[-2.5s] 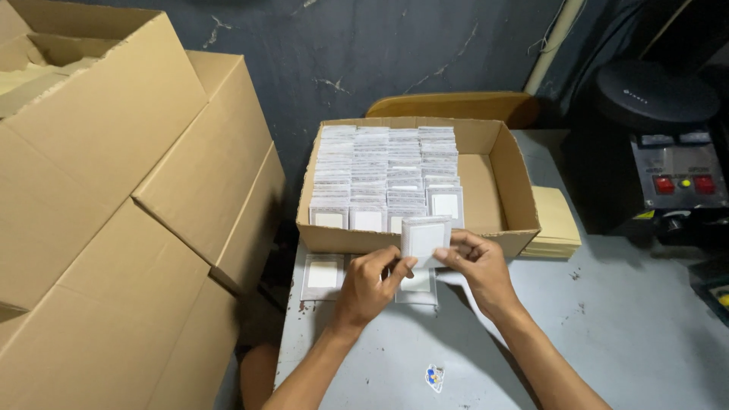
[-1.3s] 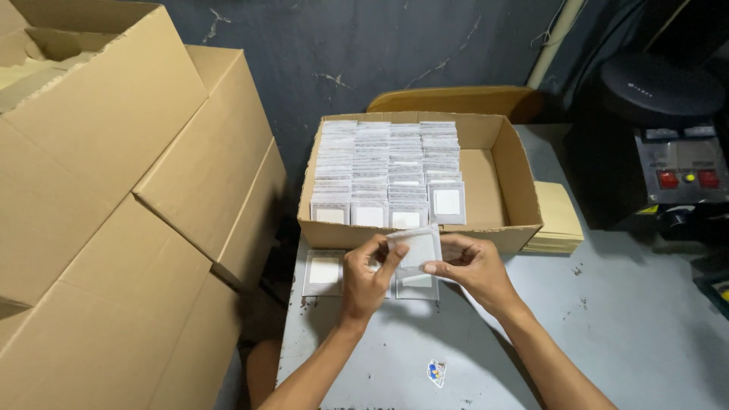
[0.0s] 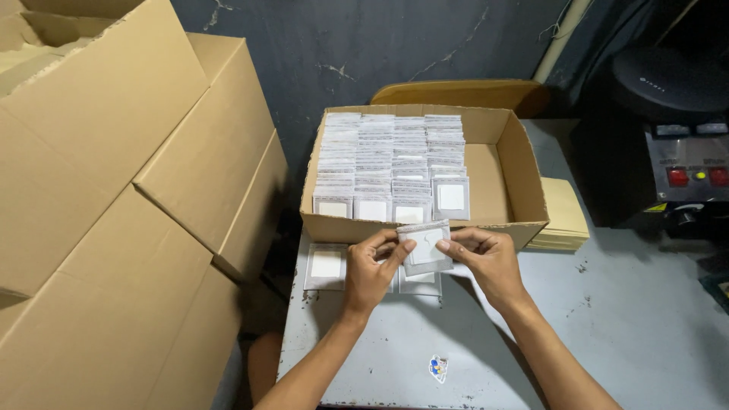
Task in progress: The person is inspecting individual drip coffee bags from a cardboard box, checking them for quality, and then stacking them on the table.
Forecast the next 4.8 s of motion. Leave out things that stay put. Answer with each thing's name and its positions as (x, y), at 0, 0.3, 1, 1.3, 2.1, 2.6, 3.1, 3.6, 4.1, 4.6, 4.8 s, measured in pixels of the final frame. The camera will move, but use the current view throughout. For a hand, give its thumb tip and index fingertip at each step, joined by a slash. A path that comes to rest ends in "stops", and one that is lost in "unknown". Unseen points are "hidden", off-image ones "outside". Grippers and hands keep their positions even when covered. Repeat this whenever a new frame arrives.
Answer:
small stack of drip coffee bags in clear sachets: (425, 247) (430, 251) (431, 237) (424, 227) (429, 236) (417, 231) (425, 238) (431, 241) (443, 236) (426, 249) (414, 264)
left hand: (416, 242)/(412, 244) (431, 256)/(423, 251) (430, 258)/(415, 239) (420, 248)/(407, 236) (422, 258)/(408, 236) (408, 243)/(397, 220) (416, 248)/(404, 224) (427, 260)/(413, 228) (410, 255)/(405, 231) (324, 263)/(323, 251) (311, 283)/(310, 269)
right hand: (439, 244)/(440, 235) (442, 238)/(442, 231) (434, 243)/(436, 235) (428, 249)/(432, 230) (443, 243)/(446, 223) (437, 245)/(442, 225) (441, 246)/(446, 224) (436, 245)/(441, 221) (447, 236)/(451, 223) (441, 253)/(442, 246) (426, 267)/(429, 258)

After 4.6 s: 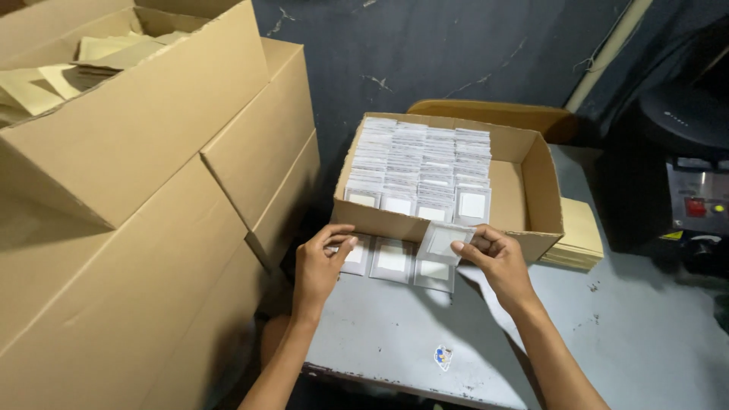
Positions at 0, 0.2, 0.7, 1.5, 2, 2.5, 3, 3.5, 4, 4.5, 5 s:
small stack of drip coffee bags in clear sachets: (445, 244) (434, 253) (394, 259) stops
left hand: (353, 240)/(353, 230) (339, 256)/(340, 245) (361, 248)/(365, 238) (368, 249)/(367, 237) (366, 251)/(369, 242) (365, 253)/(370, 242) (367, 254)/(372, 242) (363, 252)/(366, 238) (363, 260)/(359, 240) (368, 215)/(364, 207) (365, 200)/(372, 187)
right hand: (459, 249)/(460, 243) (444, 258)/(448, 251) (403, 257)/(406, 250) (400, 258)/(408, 246) (383, 279)/(387, 254) (390, 279)/(381, 262) (391, 278)/(380, 263) (391, 279)/(382, 262) (391, 279)/(382, 261) (390, 260)/(391, 252) (418, 256)/(411, 244)

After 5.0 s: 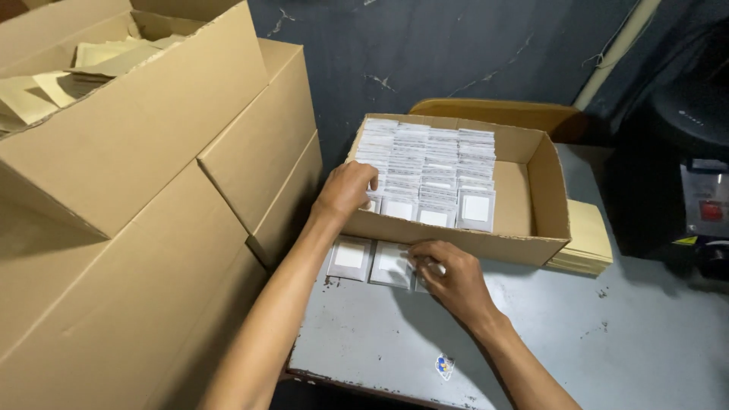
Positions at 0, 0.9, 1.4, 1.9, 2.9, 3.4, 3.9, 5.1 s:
small stack of drip coffee bags in clear sachets: (364, 203) (366, 200) (379, 184) (440, 221) (438, 219) (447, 221) (445, 249) (442, 220)
left hand: (364, 204)/(372, 191) (371, 201)/(371, 197) (380, 180)/(380, 176) (446, 206)/(440, 186) (422, 219)/(416, 237) (437, 231)/(423, 243) (446, 244)/(432, 246) (434, 226)/(424, 248)
right hand: (417, 264)/(409, 253) (410, 269)/(406, 262) (411, 268)/(405, 259) (443, 238)/(438, 239) (456, 227)/(452, 230) (456, 227)/(459, 214) (457, 231)/(456, 229) (444, 238)/(448, 224)

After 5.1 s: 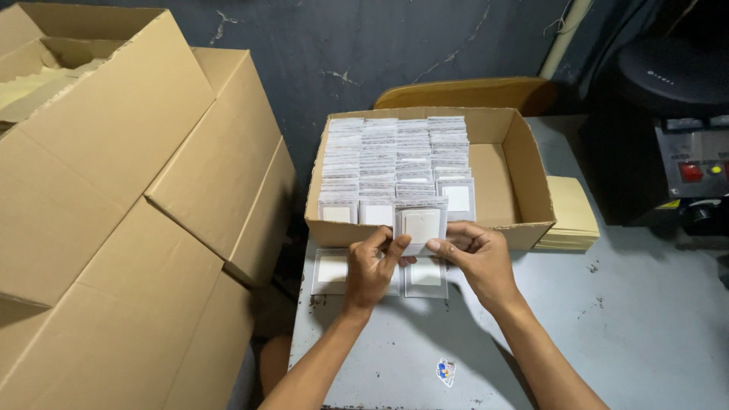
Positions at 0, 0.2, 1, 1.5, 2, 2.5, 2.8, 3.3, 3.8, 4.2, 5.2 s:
small stack of drip coffee bags in clear sachets: (421, 225) (425, 224) (415, 217) (415, 218) (419, 220) (435, 251) (423, 254) (424, 240) (426, 233) (420, 224) (427, 245)
left hand: (413, 236)/(406, 259) (415, 238)/(409, 258) (404, 231)/(404, 250) (401, 233)/(405, 251) (404, 232)/(406, 250) (417, 242)/(424, 263) (436, 257)/(441, 283) (407, 230)/(402, 229) (417, 240)/(408, 235) (412, 237)/(401, 237) (413, 239)/(409, 244)
right hand: (426, 244)/(428, 228) (433, 243)/(437, 228) (435, 241)/(445, 212) (437, 238)/(447, 209) (441, 235)/(449, 208) (435, 248)/(428, 206) (434, 251)/(438, 211) (434, 244)/(447, 213) (425, 242)/(428, 228) (427, 241)/(431, 225) (446, 231)/(445, 226)

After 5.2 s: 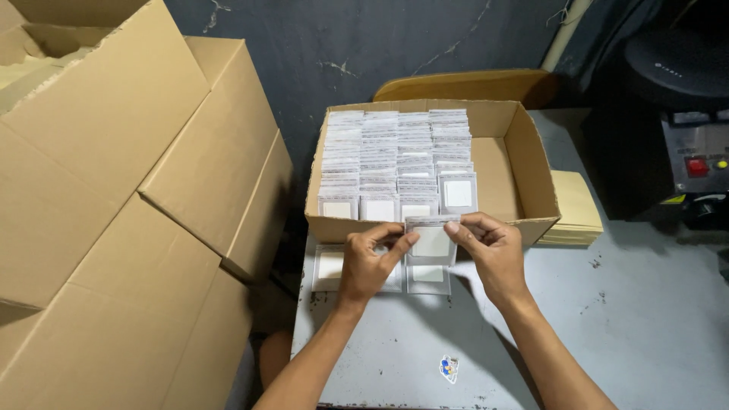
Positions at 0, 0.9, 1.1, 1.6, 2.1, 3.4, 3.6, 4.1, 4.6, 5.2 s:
small stack of drip coffee bags in clear sachets: (432, 241) (426, 220) (425, 221) (424, 231) (427, 242) (434, 241) (427, 233) (427, 232) (421, 224) (421, 219)
left hand: (419, 235)/(414, 241) (415, 235)/(403, 234) (419, 238)/(406, 232) (414, 237)/(407, 239) (413, 234)/(411, 240) (420, 241)/(411, 237) (412, 235)/(405, 234) (411, 235)/(405, 235) (407, 232)/(398, 226) (406, 233)/(397, 225)
right hand: (451, 226)/(450, 222) (433, 236)/(439, 222) (428, 238)/(434, 220) (438, 232)/(439, 227) (433, 234)/(434, 232) (444, 237)/(446, 235) (424, 242)/(429, 232) (435, 243)/(437, 233) (420, 245)/(424, 230) (438, 227)/(441, 214)

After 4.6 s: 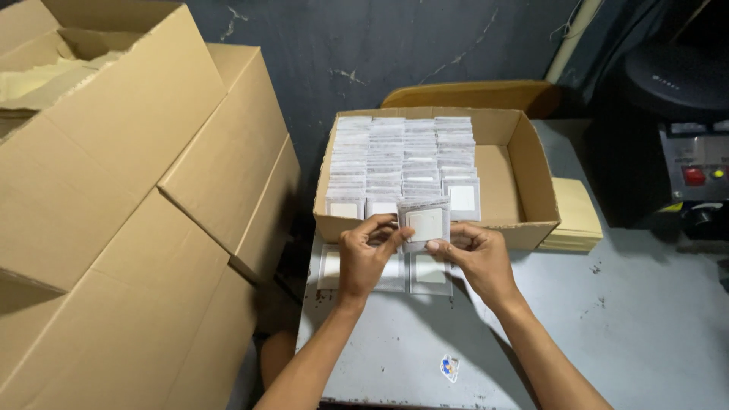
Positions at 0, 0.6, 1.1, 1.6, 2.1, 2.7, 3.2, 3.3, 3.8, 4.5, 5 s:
small stack of drip coffee bags in clear sachets: (425, 224) (425, 219) (420, 220) (422, 221) (420, 226) (379, 257) (331, 265) stops
left hand: (412, 231)/(403, 226) (410, 232)/(402, 224) (403, 225)/(401, 224) (404, 225)/(402, 225) (404, 228)/(399, 231) (360, 257)/(357, 258) (314, 264)/(311, 258) stops
right hand: (423, 245)/(427, 231) (441, 228)/(445, 215) (444, 232)/(455, 209) (444, 234)/(456, 206) (441, 235)/(455, 216) (402, 267)/(406, 258) (349, 278)/(342, 268) stops

